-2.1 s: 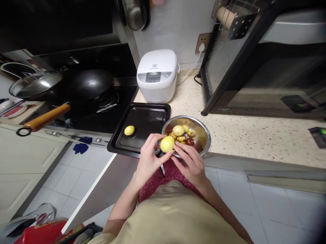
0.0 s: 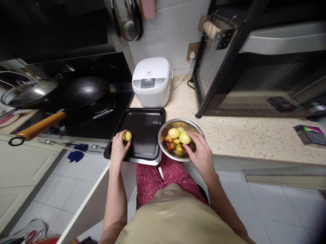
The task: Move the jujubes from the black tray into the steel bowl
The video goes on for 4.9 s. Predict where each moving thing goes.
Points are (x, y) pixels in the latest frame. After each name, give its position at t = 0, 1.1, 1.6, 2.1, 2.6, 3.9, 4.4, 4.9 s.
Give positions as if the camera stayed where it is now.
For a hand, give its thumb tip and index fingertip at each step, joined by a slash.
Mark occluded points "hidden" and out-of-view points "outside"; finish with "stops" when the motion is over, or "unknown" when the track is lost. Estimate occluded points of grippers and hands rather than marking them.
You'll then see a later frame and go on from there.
steel bowl: (181, 140) (181, 140) (181, 140) (181, 140) (181, 140) (182, 140) (182, 135) (154, 122)
large yellow oval fruit: (127, 136) (162, 143) (176, 144) (178, 144) (175, 144) stops
left hand: (129, 141)/(129, 131) (164, 149)/(164, 138) (178, 150)/(177, 139) (176, 150)/(176, 137) (155, 144)/(158, 139) (157, 148)/(163, 144) (175, 158)/(176, 138) (154, 136)/(148, 121)
right hand: (185, 143)/(185, 133) (186, 142)/(181, 132) (189, 143)/(185, 132) (190, 142)/(188, 132) (196, 143)/(193, 138) (199, 140)/(202, 135) (200, 135)/(198, 134) (168, 114)/(166, 112)

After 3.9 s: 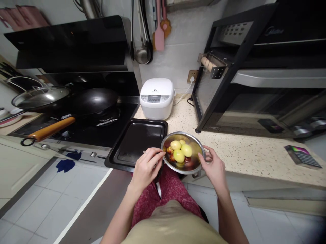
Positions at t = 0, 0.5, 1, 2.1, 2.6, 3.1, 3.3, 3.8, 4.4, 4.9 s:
steel bowl: (183, 152) (184, 147) (157, 133) (152, 129) (155, 127) (167, 123) (177, 127) (187, 156) (182, 158) (182, 157)
large yellow oval fruit: (187, 150) (187, 150) (187, 150) (142, 140) (136, 142) (138, 141) stops
large yellow oval fruit: (179, 156) (179, 156) (179, 156) (141, 151) (140, 152) (139, 152) (139, 151) (141, 150) (144, 149) (144, 149)
red and yellow mottled jujube: hidden hidden hidden hidden hidden (156, 142) (156, 142) (156, 142) (158, 145) (161, 149)
left hand: (161, 158)/(167, 154) (178, 169)/(179, 150) (157, 147)/(152, 132) (152, 149)/(139, 132) (151, 149)/(139, 133) (151, 149)/(140, 135) (149, 148)/(143, 138) (154, 151)/(156, 142) (157, 146)/(163, 144) (165, 153)/(163, 146)
right hand: (199, 154)/(202, 149) (200, 148)/(198, 148) (171, 126)/(168, 125) (156, 118)/(155, 118) (159, 116)/(159, 116) (174, 113)/(173, 111) (190, 122)/(188, 119) (201, 152)/(199, 148) (198, 151)/(197, 151) (186, 159)/(180, 151)

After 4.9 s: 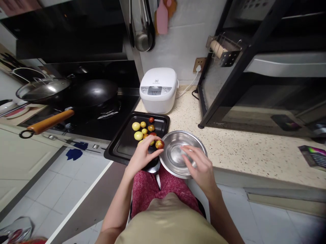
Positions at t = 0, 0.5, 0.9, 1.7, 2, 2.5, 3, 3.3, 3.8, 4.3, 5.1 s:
red and yellow mottled jujube: (159, 144) (178, 150) (187, 149) stops
red and yellow mottled jujube: (153, 134) (153, 134) (153, 134) (153, 134) (153, 134) (157, 135) (162, 136) (171, 148) (185, 152) (188, 158) (186, 159)
left hand: (163, 149)/(162, 142) (174, 161)/(172, 149) (172, 172)/(174, 158) (171, 165)/(174, 157) (157, 144)/(159, 138) (155, 137)/(158, 137) (164, 139)/(165, 131) (172, 153)/(175, 144) (176, 159)/(180, 151) (176, 159)/(180, 155) (158, 144)/(161, 140)
right hand: (185, 156)/(179, 148) (178, 155)/(173, 147) (188, 153)/(184, 148) (187, 152)/(185, 150) (187, 152)/(184, 150) (190, 149)/(187, 148) (188, 150)/(184, 149) (179, 153)/(174, 146) (183, 155)/(182, 149) (189, 163)/(183, 157) (188, 161)/(184, 156)

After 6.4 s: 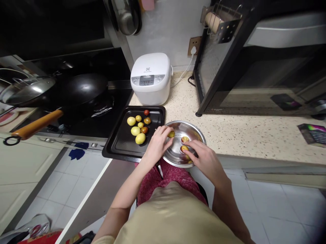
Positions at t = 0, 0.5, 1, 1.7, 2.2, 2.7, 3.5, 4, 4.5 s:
green jujube: (171, 134) (178, 136) (179, 137) stops
reddish brown jujube: (145, 129) (145, 129) (145, 129) (147, 131) (150, 132) (172, 141) (172, 143) stops
left hand: (173, 138)/(176, 134) (176, 138)/(182, 134) (178, 139)/(180, 135) (147, 135)/(148, 129) (150, 136)/(151, 129) (171, 145)/(174, 140) (171, 143)/(172, 142) (149, 126)/(152, 118) (149, 123)/(152, 123)
right hand: (186, 148)/(182, 146) (180, 165)/(179, 156) (181, 169)/(178, 160) (180, 169)/(177, 159) (182, 157)/(179, 150) (181, 149)/(174, 145) (182, 149)/(173, 146) (182, 150)/(173, 147) (186, 149)/(178, 145)

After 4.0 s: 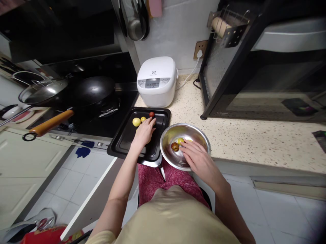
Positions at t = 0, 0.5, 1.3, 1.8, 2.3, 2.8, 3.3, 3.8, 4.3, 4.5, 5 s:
brownish green jujube: (153, 123) hidden hidden (175, 140) stops
yellow-green jujube: (145, 126) (145, 126) (145, 126) (145, 126) (151, 130) (158, 135) (166, 141) (180, 154) stops
left hand: (154, 128)/(156, 120) (153, 124)/(157, 125) (173, 138)/(177, 136) (172, 140)/(176, 142) (149, 127)/(148, 125) (148, 129)/(149, 126) (167, 144)/(169, 139) (179, 157)/(184, 153) (182, 156)/(184, 152) (181, 161)/(181, 156) (172, 159)/(174, 156)
right hand: (186, 153)/(177, 149) (190, 153)/(182, 148) (193, 152)/(186, 147) (193, 153)/(186, 148) (191, 153)/(184, 149) (191, 152)/(184, 148) (191, 152)/(183, 148) (192, 153)/(184, 148) (192, 152)/(184, 147) (188, 148)/(180, 144) (159, 117)/(151, 116)

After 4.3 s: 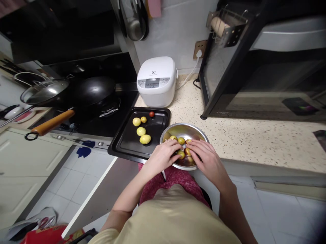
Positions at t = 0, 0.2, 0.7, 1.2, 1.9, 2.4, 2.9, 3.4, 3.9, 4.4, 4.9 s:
dark red jujube: (152, 114) (152, 114) (150, 115) (153, 116) (185, 135) (184, 137) stops
yellowish jujube: (144, 119) (144, 119) (144, 119) (144, 119) (144, 119) (144, 119) (144, 119) (144, 119) (144, 119) (146, 118) (175, 151)
left hand: (182, 155)/(183, 151) (180, 160)/(180, 155) (171, 158)/(173, 156) (170, 163)/(173, 162) (164, 158)/(168, 158) (163, 158)/(168, 156) (165, 158)/(169, 157) (150, 139)/(153, 134) (145, 123)/(145, 118) (147, 121)/(149, 116) (176, 155)/(180, 150)
right hand: (191, 152)/(183, 146) (188, 147)/(180, 144) (159, 117)/(151, 116) (154, 118)/(151, 118) (187, 137)/(182, 136) (192, 138)/(180, 134) (192, 145)/(181, 138) (188, 150)/(180, 143) (198, 156)/(190, 150) (188, 163)/(181, 153) (185, 162)/(180, 154)

